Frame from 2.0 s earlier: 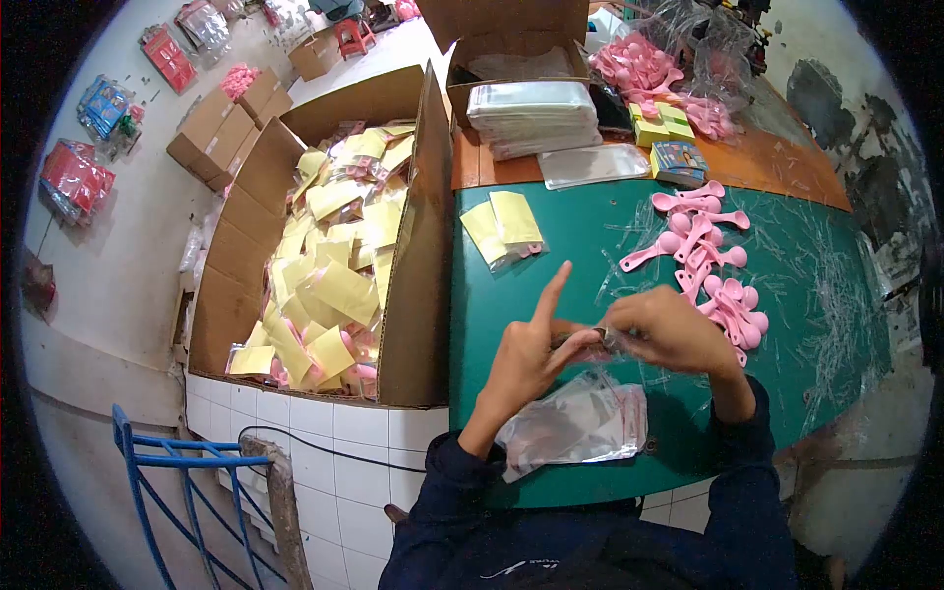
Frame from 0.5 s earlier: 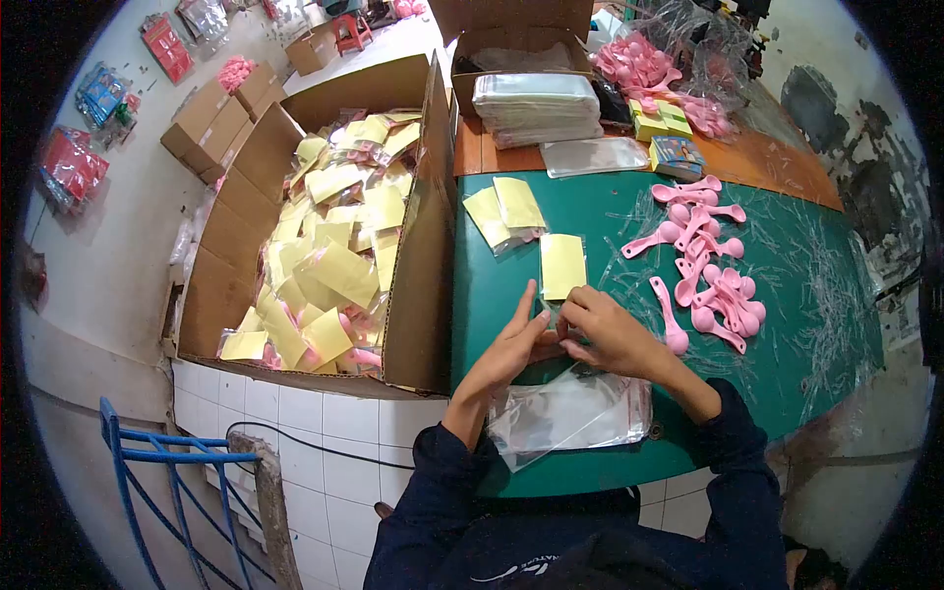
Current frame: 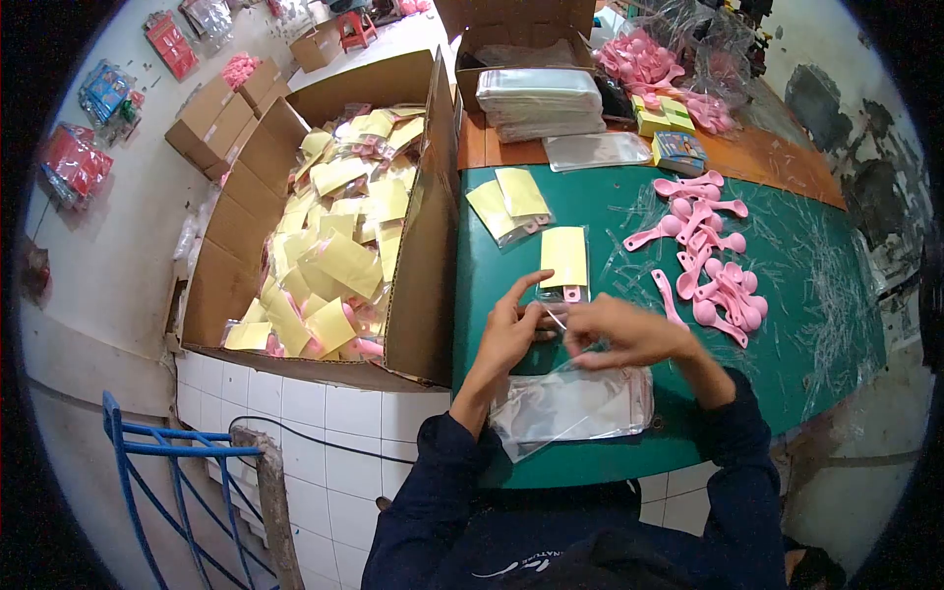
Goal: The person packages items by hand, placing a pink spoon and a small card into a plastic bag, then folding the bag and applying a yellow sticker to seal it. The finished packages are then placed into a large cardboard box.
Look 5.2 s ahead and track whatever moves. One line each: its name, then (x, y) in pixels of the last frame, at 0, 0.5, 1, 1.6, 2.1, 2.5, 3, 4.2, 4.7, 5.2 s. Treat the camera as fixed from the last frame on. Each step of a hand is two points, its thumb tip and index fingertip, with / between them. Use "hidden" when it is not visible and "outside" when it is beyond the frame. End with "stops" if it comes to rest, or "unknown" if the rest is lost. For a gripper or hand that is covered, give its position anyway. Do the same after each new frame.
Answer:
bagged pink spoon with yellow card: (565, 267) (566, 264) (571, 266) (571, 264) (570, 268) (484, 206) (476, 211) stops
pink plastic spoon: (668, 299) (668, 299) (668, 299) (668, 299) (668, 299) (671, 309) (737, 208) (738, 201) (633, 269) (637, 300)
clear plastic bag: (555, 406) (555, 406) (555, 406) (555, 406) (555, 406) (555, 406) (555, 406) (574, 387) (578, 360) (570, 353)
left hand: (542, 306)/(554, 280) (545, 296)/(569, 293) (565, 314)/(558, 299) (567, 296)/(553, 295) (562, 296)/(558, 272) (531, 277)/(518, 246) (578, 335)/(572, 313) (594, 349)/(594, 338) (593, 343)/(591, 341) (585, 327)/(584, 326)
right hand: (583, 369)/(585, 351) (647, 295)/(653, 246) (601, 308)/(604, 296) (599, 286)/(606, 285) (609, 281)/(608, 267) (663, 276)/(668, 262) (739, 199)/(747, 202) (755, 179)/(759, 182) (649, 252)/(636, 255) (649, 265)/(639, 282)

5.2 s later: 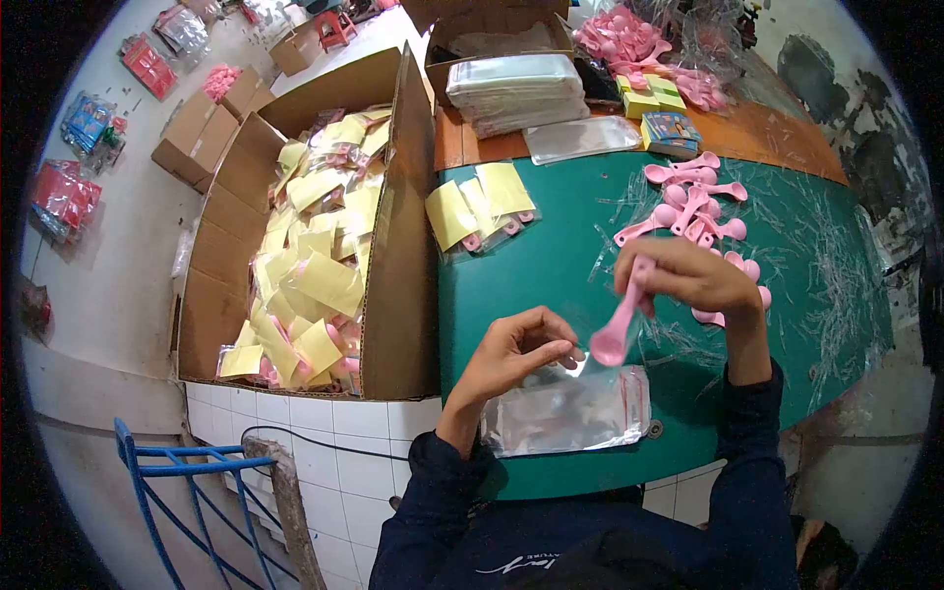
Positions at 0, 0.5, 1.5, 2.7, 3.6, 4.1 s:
pink plastic spoon: (624, 314) (603, 279) (567, 326) (539, 331) (525, 322) (562, 287)
clear plastic bag: (561, 361) (537, 350) (552, 341) (540, 310) (537, 305) (562, 270)
printed card with yellow back: hidden hidden hidden (613, 266) (576, 283) (562, 255)
left hand: (569, 343)/(569, 340) (557, 327)/(555, 311) (555, 293)/(582, 301) (549, 266)/(559, 276) (569, 265)/(572, 233) (548, 275)/(551, 242)
right hand: (636, 277)/(625, 294) (634, 238)/(613, 249) (599, 287)/(599, 266) (649, 256)/(656, 240) (587, 282)/(584, 254) (600, 253)/(613, 244)

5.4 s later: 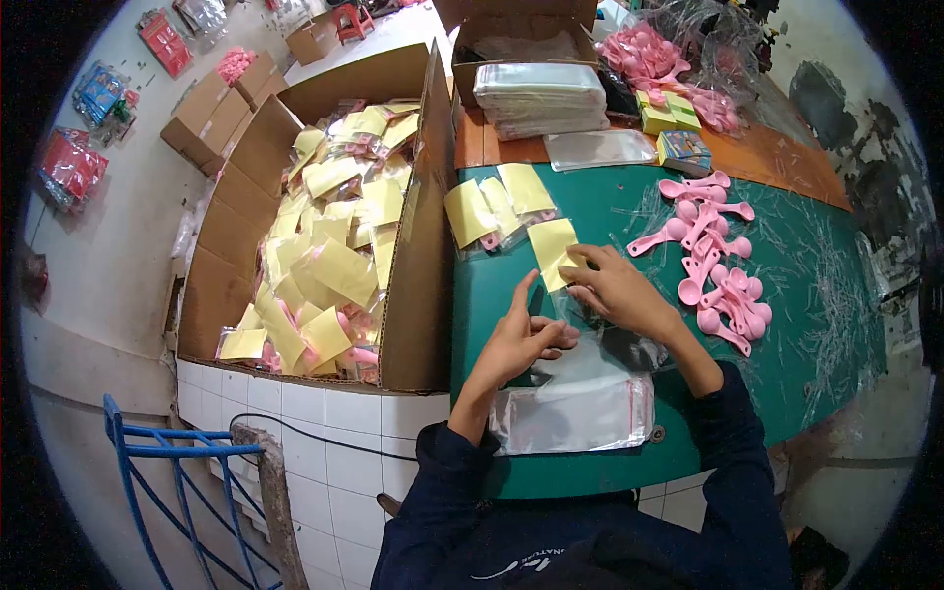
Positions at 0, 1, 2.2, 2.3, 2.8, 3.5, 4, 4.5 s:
pink plastic spoon: hidden hidden (582, 295) (582, 295) (578, 301) (549, 228) (539, 224) (539, 224)
clear plastic bag: (559, 265) (560, 266) (560, 269) (559, 270) (555, 272) (521, 208) (512, 204) (512, 204)
printed card with yellow back: (556, 252) (561, 255) (559, 263) (557, 263) (552, 266) (517, 202) (509, 197) (509, 197)
pink plastic spoon: (658, 237) (658, 237) (658, 237) (658, 237) (658, 237) (651, 237) (741, 217) (713, 239)
left hand: (557, 324)/(534, 276) (549, 308)/(522, 270) (558, 314)/(549, 304) (560, 313)/(550, 307) (548, 302)/(535, 298) (523, 255)/(498, 221) (610, 353)/(612, 331) (601, 340)/(598, 323)
right hand: (574, 293)/(566, 275) (564, 337)/(567, 326) (594, 308)/(599, 297) (592, 299)/(596, 294) (588, 286)/(596, 284) (658, 248)/(655, 238) (757, 198)/(752, 180) (736, 211)/(727, 207)

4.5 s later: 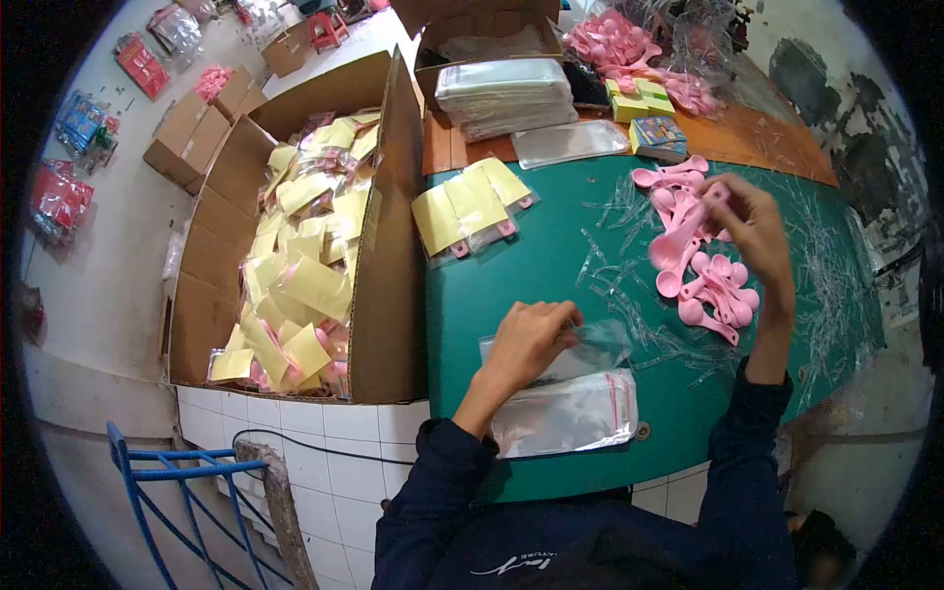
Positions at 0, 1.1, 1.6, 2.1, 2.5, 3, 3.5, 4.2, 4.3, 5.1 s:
pink plastic spoon: (687, 229) (594, 286) (602, 276) (594, 265) (577, 295) (537, 344) (533, 340) (508, 347) (505, 344) (496, 304)
clear plastic bag: (568, 350) (543, 335) (530, 319) (542, 311) (552, 309) (556, 325) (551, 324) (526, 332) (524, 329) (504, 288)
printed card with yellow back: hidden hidden hidden hidden hidden (654, 129) (659, 134) (625, 211) (612, 231) (596, 234)
left hand: (575, 340)/(571, 323) (540, 308)/(533, 301) (520, 291)/(517, 289) (538, 300)/(535, 273) (556, 299)/(566, 281) (525, 303)/(558, 294) (528, 293)/(555, 290) (532, 279)/(553, 285) (534, 273)/(556, 279) (527, 233)/(542, 249)
right hand: (708, 198)/(699, 194) (606, 260)/(610, 249) (616, 250)/(620, 242) (619, 240)/(621, 225) (596, 267)/(600, 239) (638, 127)/(636, 123) (679, 119)/(684, 116) (671, 193)/(674, 174) (660, 208)/(665, 191) (646, 212)/(651, 199)

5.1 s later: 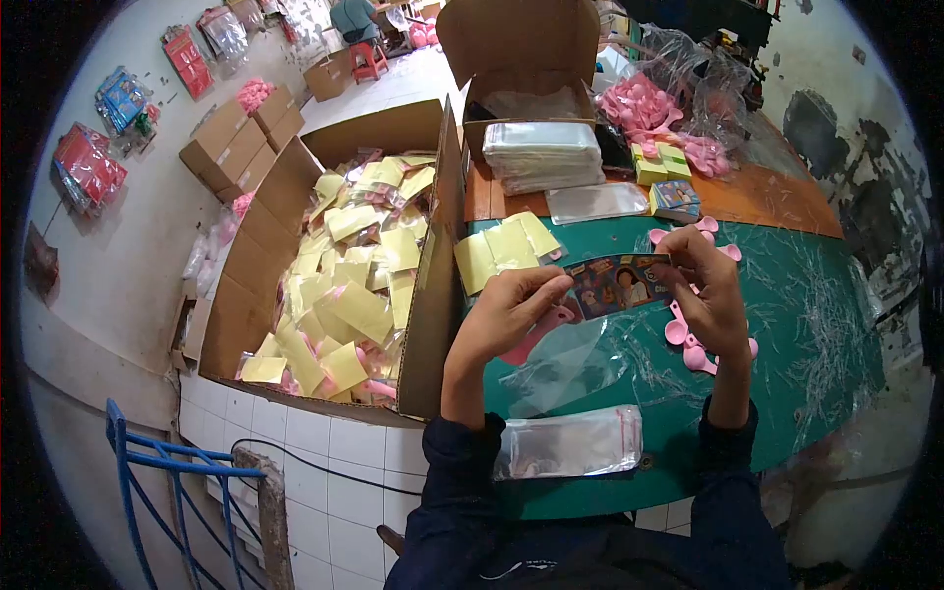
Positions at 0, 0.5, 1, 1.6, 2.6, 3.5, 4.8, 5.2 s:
pink plastic spoon: (534, 336) (535, 331) (579, 343) (581, 371) hidden hidden (544, 383) (550, 381)
clear plastic bag: (541, 324) (542, 321) (583, 333) (579, 357) (531, 341) (532, 355) stops
printed card with yellow back: (618, 285) (622, 286) (606, 319) (581, 346) (531, 331) (532, 347) stops
left hand: (564, 281)/(573, 295) (567, 278)/(576, 293) (604, 309)/(598, 267) (552, 371)/(544, 321) (527, 399)/(512, 353) (531, 410)/(518, 366) stops
right hand: (658, 269)/(661, 259) (662, 274)/(663, 262) (607, 322)/(603, 298) (612, 349)/(622, 345) (540, 415)/(542, 399) (550, 436)/(548, 410) (548, 423)/(547, 402) (543, 426)/(544, 413)

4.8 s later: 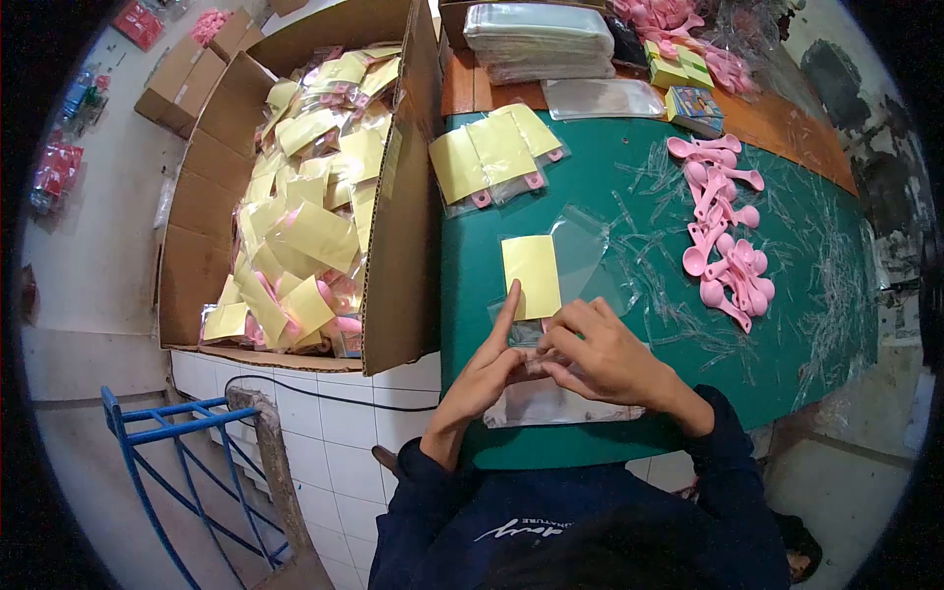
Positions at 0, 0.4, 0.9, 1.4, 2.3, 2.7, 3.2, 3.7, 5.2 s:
pink plastic spoon: (547, 323) (554, 321) (549, 318) (573, 318) (572, 321) (569, 326) (571, 327) (540, 201) (540, 201)
clear plastic bag: (533, 289) (533, 289) (531, 283) (549, 286) (547, 286) (547, 287) (546, 291) (502, 188) (502, 188)
printed card with yellow back: (531, 276) (531, 277) (528, 270) (547, 277) (544, 279) (544, 280) (543, 283) (496, 183) (496, 183)
pink plastic spoon: (702, 248) (702, 248) (702, 248) (702, 248) (702, 248) (702, 248) (702, 248) (702, 248) (645, 279)
clear plastic bag: (571, 260) (571, 260) (571, 260) (571, 260) (571, 260) (571, 260) (571, 260) (571, 260) (574, 302)
left hand: (519, 358)/(515, 287) (525, 358)/(515, 288) (522, 346)/(547, 315) (531, 375)/(545, 355) (534, 341)/(528, 339) (529, 334)/(521, 326) (519, 326)/(489, 287) (503, 224)/(457, 183) (577, 322)/(575, 322)
right hand: (551, 372)/(550, 349) (544, 374)/(547, 360) (711, 216)/(710, 209) (578, 337)/(587, 324) (583, 305)/(581, 310) (580, 307)/(582, 306) (581, 315)/(575, 288) (726, 254)/(715, 236) (677, 257)/(671, 254)

